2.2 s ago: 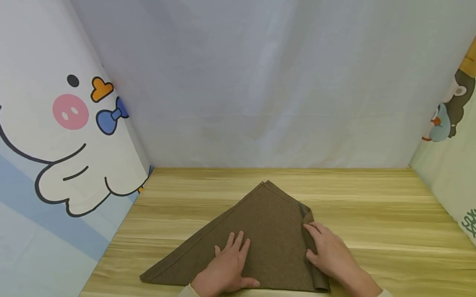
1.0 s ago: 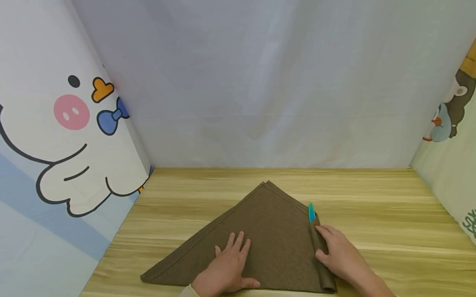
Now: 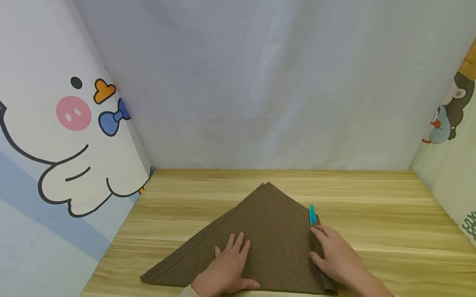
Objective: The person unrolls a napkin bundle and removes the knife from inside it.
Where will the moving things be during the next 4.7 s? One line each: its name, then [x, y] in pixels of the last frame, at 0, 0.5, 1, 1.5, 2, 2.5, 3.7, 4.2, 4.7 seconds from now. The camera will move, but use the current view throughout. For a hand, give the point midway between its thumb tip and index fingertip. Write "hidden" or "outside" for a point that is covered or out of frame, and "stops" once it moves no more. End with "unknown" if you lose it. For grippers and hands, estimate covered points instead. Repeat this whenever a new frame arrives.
iridescent table knife: [313, 219] [313, 220] [317, 221] [320, 222] [323, 223] [327, 226] [327, 226] [319, 225] [319, 225]
right hand: [303, 234] [304, 239] [309, 239] [313, 239] [316, 237] [321, 238] [313, 244] [305, 241] [305, 241]

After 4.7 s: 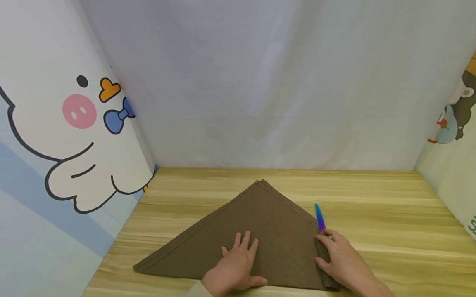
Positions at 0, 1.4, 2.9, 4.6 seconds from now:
iridescent table knife: [321, 225] [333, 231] [333, 231] [346, 235]
right hand: [308, 240] [329, 242] [325, 251] [339, 249]

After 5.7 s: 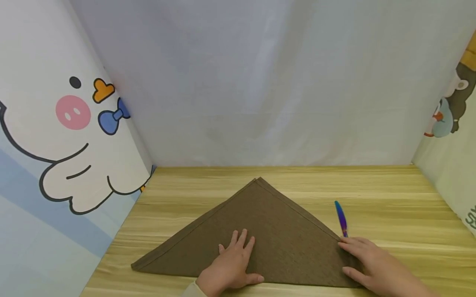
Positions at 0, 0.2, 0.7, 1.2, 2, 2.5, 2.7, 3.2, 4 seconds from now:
iridescent table knife: [344, 229] [345, 231] [347, 231] [351, 232] [356, 234] stops
right hand: [330, 249] [328, 252] [336, 253] [342, 252] [351, 252] [345, 252] [347, 258] [369, 263] [385, 274]

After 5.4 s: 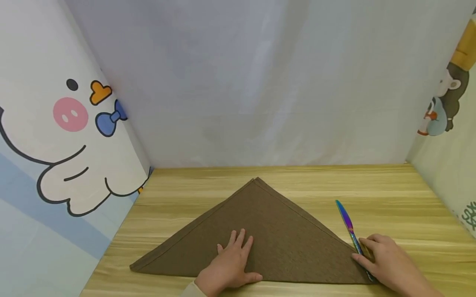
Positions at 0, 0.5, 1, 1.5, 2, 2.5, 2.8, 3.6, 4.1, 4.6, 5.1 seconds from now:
iridescent table knife: [353, 236] [353, 236] [353, 236] [350, 235] [345, 232] [347, 226] [347, 212] [343, 210] stops
right hand: [344, 243] [346, 243] [343, 241] [342, 237] [342, 236] [343, 229] [341, 215] [335, 212] [333, 211] [333, 215] [334, 216]

